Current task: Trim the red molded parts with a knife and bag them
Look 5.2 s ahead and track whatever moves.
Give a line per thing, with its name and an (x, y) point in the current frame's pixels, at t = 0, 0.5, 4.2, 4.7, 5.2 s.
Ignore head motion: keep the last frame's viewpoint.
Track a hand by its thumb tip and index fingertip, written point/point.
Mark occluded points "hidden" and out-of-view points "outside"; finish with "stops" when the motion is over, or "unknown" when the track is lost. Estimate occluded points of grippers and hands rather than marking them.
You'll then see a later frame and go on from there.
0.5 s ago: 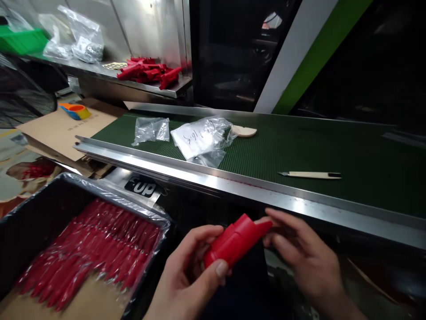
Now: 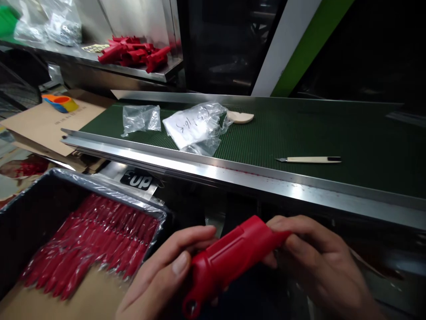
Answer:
right hand: (285, 240)/(273, 234) (267, 264)/(253, 238) (255, 124)/(260, 123) (232, 152)/(237, 151) (232, 148)/(239, 151)

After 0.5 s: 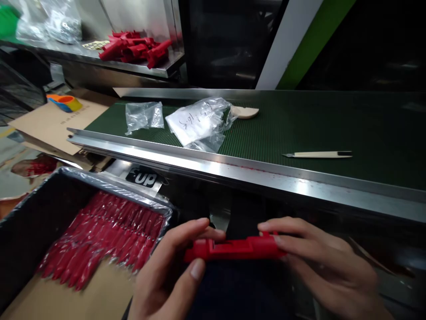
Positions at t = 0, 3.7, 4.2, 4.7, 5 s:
red molded plastic part: (236, 249) hidden hidden hidden (182, 230)
small clear plastic bag: hidden (248, 142) (251, 139) (243, 140) (217, 187)
right hand: (276, 261)/(261, 235) (260, 119)/(265, 117) (236, 148)/(242, 147) (236, 144)/(244, 147) (211, 215)/(211, 215)

